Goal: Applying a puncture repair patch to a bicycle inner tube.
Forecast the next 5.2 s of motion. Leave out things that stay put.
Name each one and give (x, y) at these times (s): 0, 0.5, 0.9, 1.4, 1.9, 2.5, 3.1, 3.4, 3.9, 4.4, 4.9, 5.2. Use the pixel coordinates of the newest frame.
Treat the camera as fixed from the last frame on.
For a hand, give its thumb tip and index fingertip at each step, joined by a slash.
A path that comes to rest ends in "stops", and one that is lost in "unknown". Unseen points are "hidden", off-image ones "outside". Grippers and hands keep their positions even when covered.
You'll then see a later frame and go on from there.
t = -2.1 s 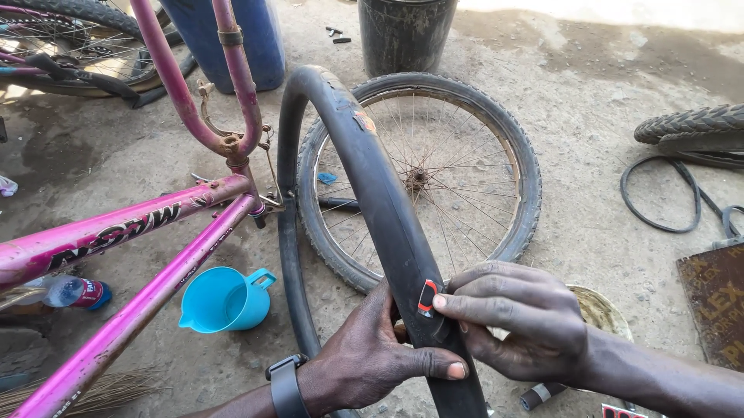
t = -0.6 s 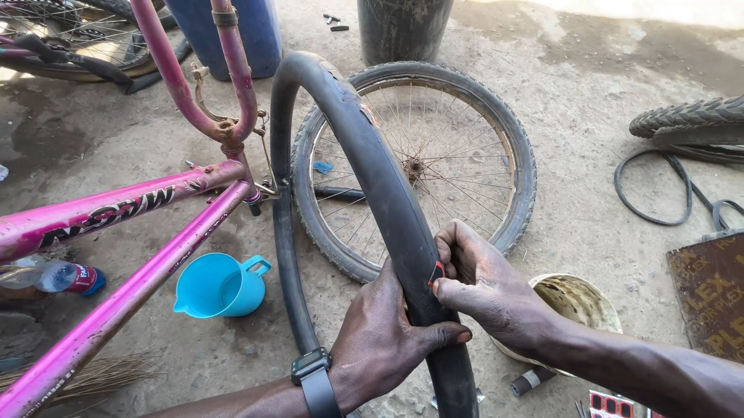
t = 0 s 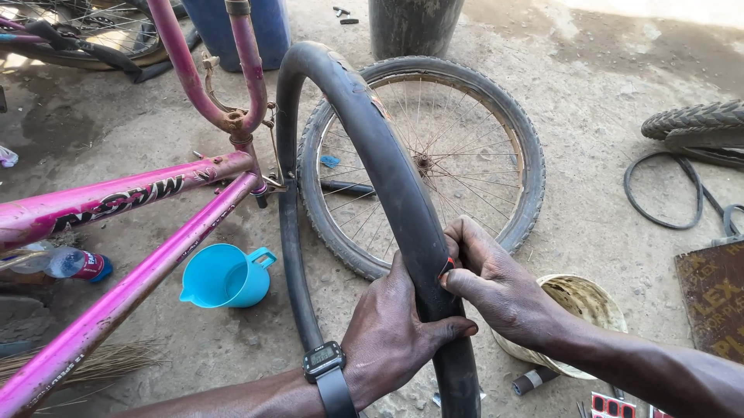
black bicycle inner tube: (401, 200) (409, 197) (405, 202) (402, 203) (417, 194) (406, 204) (404, 204) (405, 204) (399, 191) (469, 156) (516, 166) (472, 227)
left hand: (474, 331)/(440, 258) (486, 330)/(451, 261) (482, 333)/(446, 262) (479, 340)/(446, 254) (483, 318)/(466, 241) (436, 257)/(432, 283) (421, 256)/(436, 284) (432, 274)/(423, 298) (426, 254)/(427, 269) (485, 233)/(483, 232) (536, 202)/(545, 214) (465, 157)/(461, 175)
right hand: (445, 279)/(452, 266) (464, 277)/(464, 256) (441, 270)/(456, 259) (450, 254)/(451, 260) (458, 246)/(450, 252) (455, 245)/(427, 251) (445, 324)/(412, 248) (436, 331)/(412, 240) (440, 302)/(419, 239) (565, 274)/(532, 221) (578, 258)/(525, 205) (528, 323)/(489, 270)

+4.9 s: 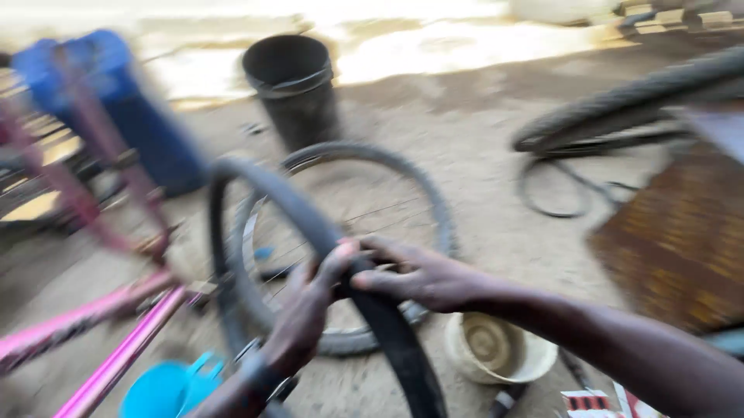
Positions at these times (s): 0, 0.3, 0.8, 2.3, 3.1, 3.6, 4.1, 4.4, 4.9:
black bicycle inner tube: (316, 230) (296, 284) (257, 312) (254, 192) (252, 191) (263, 202) (263, 205) (252, 207) (280, 210)
left hand: (343, 250)/(366, 255) (271, 236)/(291, 246) (236, 257)/(247, 263) (122, 106)/(154, 101) (171, 115)/(210, 130) (199, 145)/(188, 137) (224, 145)/(231, 143) (208, 150)/(199, 137) (242, 150)/(229, 157)
right hand: (362, 283)/(340, 255) (346, 346)/(324, 313) (308, 352)/(282, 370) (319, 218)/(284, 243) (306, 215)/(295, 252) (306, 222)/(297, 233) (292, 238)/(333, 270) (284, 232)/(286, 261) (315, 240)/(315, 262)

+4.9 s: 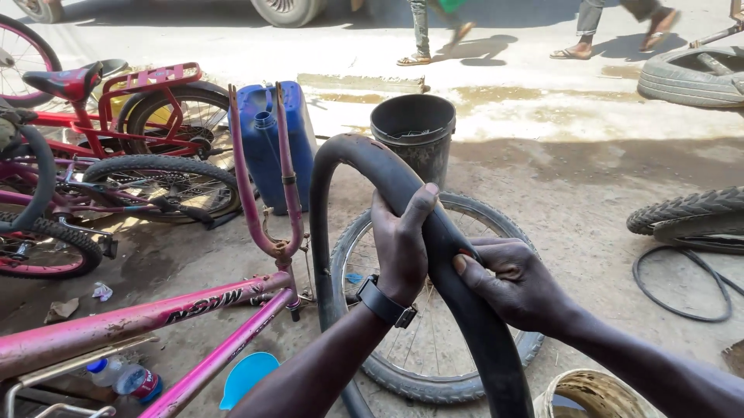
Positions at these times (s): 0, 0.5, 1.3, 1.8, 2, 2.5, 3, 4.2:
black bicycle inner tube: (442, 232) (441, 239) (443, 248) (445, 248) (449, 248) (435, 244) stops
left hand: (437, 181)/(414, 185) (441, 188)/(418, 187) (432, 199)/(415, 177) (442, 208)/(431, 203) (453, 210)/(444, 211) (426, 196)/(410, 191) (414, 187)/(395, 177) (413, 191)/(388, 172)
right hand: (461, 263)/(455, 283) (462, 269)/(460, 290) (461, 247)/(486, 283) (447, 273)/(493, 287) (452, 273)/(492, 296) (450, 261)/(475, 293) (452, 261)/(433, 272) (464, 253)/(437, 278)

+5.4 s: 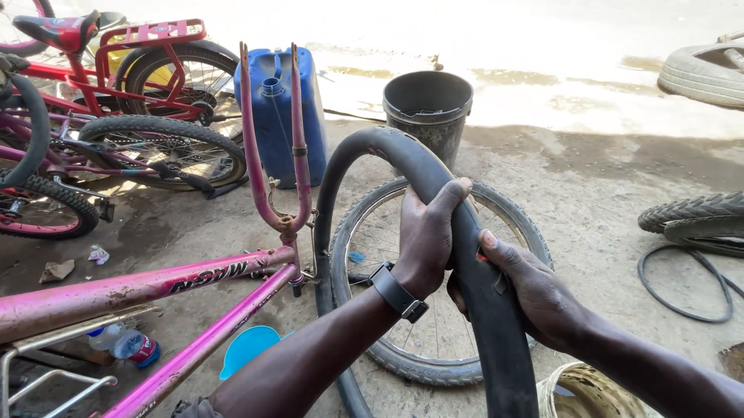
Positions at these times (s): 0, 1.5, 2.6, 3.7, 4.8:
black bicycle inner tube: (465, 230) (492, 245) (515, 268) (506, 267) (471, 247)
left hand: (465, 180)/(453, 188) (496, 190)/(473, 189) (512, 211)/(498, 218) (502, 212)/(504, 234) (464, 179)/(437, 177)
right hand: (484, 234)/(457, 278) (493, 278)/(476, 277) (510, 298)/(588, 314) (500, 292)/(514, 304) (506, 279)/(489, 241)

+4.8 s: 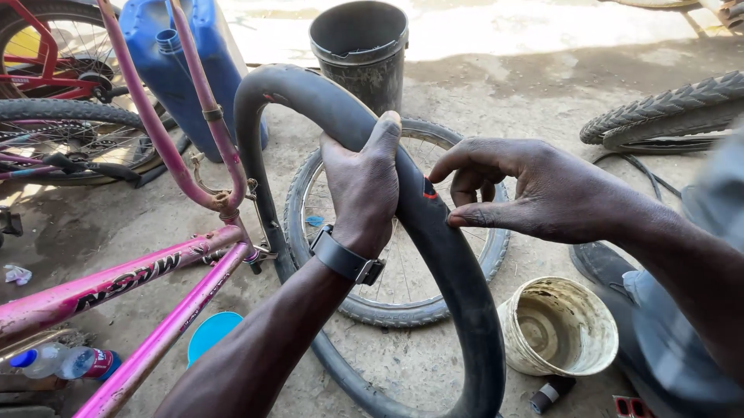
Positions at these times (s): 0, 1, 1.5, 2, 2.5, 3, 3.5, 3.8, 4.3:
black bicycle inner tube: (412, 192) (408, 194) (393, 202) (387, 200) (393, 191) (399, 196) (416, 205) (417, 191) (472, 193)
left hand: (390, 114)/(363, 117) (387, 116)/(370, 123) (369, 127)/(379, 129) (366, 137)/(378, 120) (371, 137)/(370, 136) (382, 135)/(365, 129) (406, 148)/(388, 135) (402, 126)/(383, 125) (447, 117)/(423, 108)
right hand: (450, 222)/(427, 182) (444, 226)/(443, 211) (427, 216)/(435, 224) (420, 228)/(406, 205) (417, 246)/(411, 194) (433, 214)/(422, 187) (429, 203)/(409, 201) (435, 196)/(403, 201) (502, 210)/(459, 233)

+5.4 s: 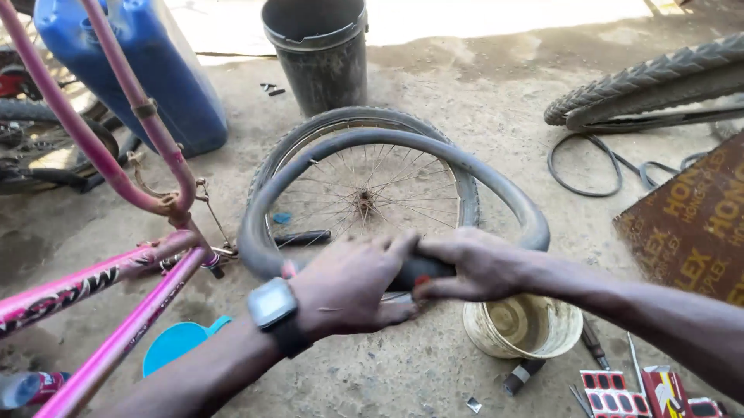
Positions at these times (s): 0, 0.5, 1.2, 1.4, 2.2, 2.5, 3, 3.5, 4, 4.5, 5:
black bicycle inner tube: (413, 269) (405, 334) (393, 319) (395, 323) (382, 296) (384, 317) (387, 294) (388, 279) (397, 286) (399, 291) (392, 281)
left hand: (419, 307)/(410, 254) (414, 358)/(388, 332) (410, 343)/(393, 313) (409, 351)/(398, 316) (388, 326)/(385, 289) (388, 348)/(388, 308) (384, 320)/(383, 276) (383, 306)/(377, 267) (396, 314)/(387, 279) (402, 316)/(390, 274) (386, 306)/(376, 270)
right hand: (421, 301)/(406, 268) (424, 337)/(417, 318) (404, 328)/(427, 321) (405, 337)/(430, 331) (407, 307)/(408, 297) (404, 326)/(412, 322) (406, 305)/(410, 296) (415, 300)/(398, 262) (415, 295)/(413, 285) (418, 292)/(432, 295) (413, 300)/(406, 270)

